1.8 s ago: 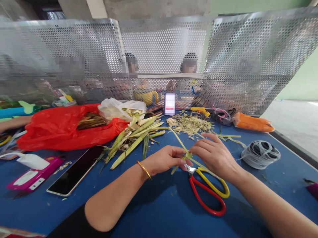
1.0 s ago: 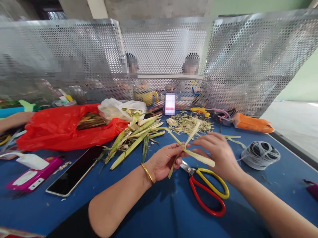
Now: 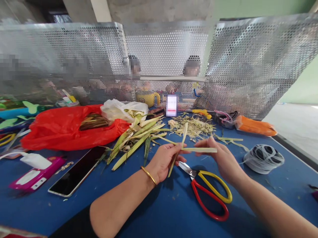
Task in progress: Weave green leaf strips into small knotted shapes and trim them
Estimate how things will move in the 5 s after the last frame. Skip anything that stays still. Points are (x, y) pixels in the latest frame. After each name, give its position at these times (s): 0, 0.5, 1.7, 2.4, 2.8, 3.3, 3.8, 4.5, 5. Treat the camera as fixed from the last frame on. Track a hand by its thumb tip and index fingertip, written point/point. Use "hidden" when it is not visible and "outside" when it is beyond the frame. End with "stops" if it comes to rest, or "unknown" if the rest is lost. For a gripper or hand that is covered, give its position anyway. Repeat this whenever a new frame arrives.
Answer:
woven green leaf strips: (181, 147) (181, 150) (185, 152) (189, 156) (181, 150) (187, 153) (191, 154) (182, 149) (187, 152)
left hand: (184, 146)/(186, 147) (187, 151)/(187, 154) (192, 155)/(193, 153) (196, 159)/(193, 154) (185, 150)/(180, 147) (191, 155)/(192, 155) (199, 160)/(196, 160) (187, 150)/(187, 152) (191, 154)/(190, 152)
right hand: (205, 139)/(194, 147) (194, 155)/(195, 159) (187, 171)/(180, 171) (191, 154)/(197, 162) (190, 160)/(187, 161) (197, 155)/(191, 157) (194, 151)/(195, 156) (188, 162)/(186, 166) (193, 152)/(192, 157)

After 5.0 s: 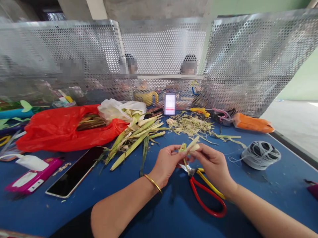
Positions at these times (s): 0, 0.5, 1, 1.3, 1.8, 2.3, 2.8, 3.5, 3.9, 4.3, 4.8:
woven green leaf strips: (185, 150) (186, 152) (190, 162) (195, 167) (196, 167) (187, 156) (186, 155) (181, 149) (180, 147) (180, 148) (187, 157)
left hand: (189, 152)/(189, 151) (190, 155)/(190, 153) (187, 165)/(192, 166) (192, 172)/(196, 175) (202, 170)/(195, 179) (193, 156)/(189, 162) (192, 158)/(190, 161) (189, 151)/(187, 154) (188, 148)/(185, 150) (188, 149)/(183, 152) (194, 156)/(195, 159)
right hand: (191, 150)/(190, 156) (190, 155)/(192, 163) (187, 153)/(190, 158) (192, 148)/(196, 156) (194, 145)/(197, 153) (191, 151)/(195, 159) (181, 174)/(180, 174) (186, 171)/(179, 172) (187, 160)/(186, 153) (191, 155)/(193, 164) (191, 149)/(192, 154)

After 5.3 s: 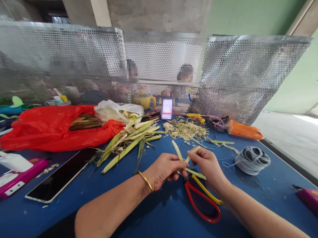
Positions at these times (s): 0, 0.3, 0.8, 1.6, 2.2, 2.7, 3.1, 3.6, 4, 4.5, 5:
woven green leaf strips: (184, 164) (188, 172) (190, 173) (180, 157) (182, 162) (183, 162) (179, 151) (181, 154) (178, 148) (182, 155) (184, 163)
left hand: (191, 164)/(189, 168) (194, 173)/(191, 178) (196, 173)/(192, 182) (188, 155)/(181, 164) (192, 159)/(189, 167) (191, 160)/(187, 166) (184, 153)/(184, 156) (190, 156)/(186, 158) (181, 147)/(181, 149) (187, 153)/(183, 159) (189, 166)/(186, 170)
right hand: (186, 151)/(191, 160) (185, 155)/(185, 159) (183, 156)/(190, 163) (185, 164)/(194, 173) (188, 151)/(185, 159) (191, 147)/(191, 150) (181, 170)/(177, 172) (181, 179)/(181, 185) (187, 158)/(185, 153) (187, 151)/(186, 158) (186, 152)/(187, 158)

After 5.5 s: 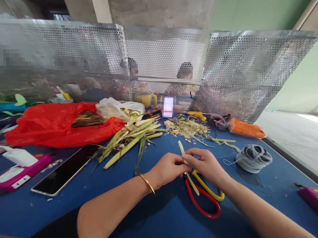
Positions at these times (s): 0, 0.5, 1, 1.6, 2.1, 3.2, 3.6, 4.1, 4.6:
woven green leaf strips: (186, 164) (187, 167) (184, 159) (179, 150) (178, 142) (180, 148) (175, 147) (188, 173) (184, 157)
left hand: (193, 168)/(188, 175) (194, 169)/(188, 178) (191, 157)/(184, 164) (188, 154)/(184, 155) (181, 151)/(181, 141) (184, 148)/(186, 147) (181, 146)/(182, 147) (195, 173)/(184, 184) (186, 159)/(189, 161)
right hand: (184, 154)/(185, 159) (184, 153)/(187, 161) (189, 151)/(190, 157) (182, 171)/(183, 176) (187, 159)/(185, 163) (194, 150)/(195, 163) (187, 164)/(188, 173) (186, 154)/(188, 158) (187, 159)/(187, 163)

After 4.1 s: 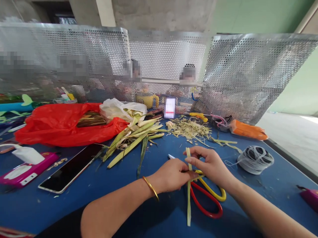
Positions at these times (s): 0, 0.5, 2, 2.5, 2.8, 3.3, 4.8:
woven green leaf strips: (191, 173) (186, 157) (177, 148) (188, 157) (188, 159) (182, 149) (184, 155)
left hand: (197, 173)/(187, 183) (188, 159)/(191, 161) (180, 148)/(179, 150) (190, 159)/(194, 159) (192, 158)/(193, 158) (186, 152)/(185, 151) (185, 158)/(186, 154)
right hand: (188, 155)/(191, 158) (190, 159)/(189, 163) (189, 166)/(175, 161) (192, 150)/(191, 156) (191, 151)/(191, 155) (187, 155)/(186, 157) (186, 156)/(189, 159)

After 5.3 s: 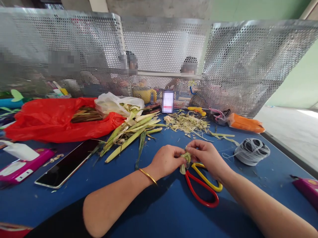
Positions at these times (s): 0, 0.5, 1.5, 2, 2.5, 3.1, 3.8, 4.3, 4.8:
woven green leaf strips: (186, 159) (190, 163) (183, 153) (179, 147) (180, 146) (180, 143) (178, 144) (178, 143) (183, 156)
left hand: (187, 160)/(188, 163) (198, 167)/(191, 173) (190, 155)/(186, 160) (189, 151)/(181, 156) (190, 149)/(184, 156) (184, 142)/(182, 147) (186, 143)/(180, 147) (183, 142)/(179, 148) (189, 155)/(185, 162)
right hand: (184, 147)/(187, 151) (184, 149)/(187, 153) (189, 143)/(192, 150) (178, 167)/(174, 165) (180, 162)/(176, 159) (182, 161)/(178, 161) (184, 149)/(189, 161) (186, 143)/(187, 155) (185, 146)/(186, 151)

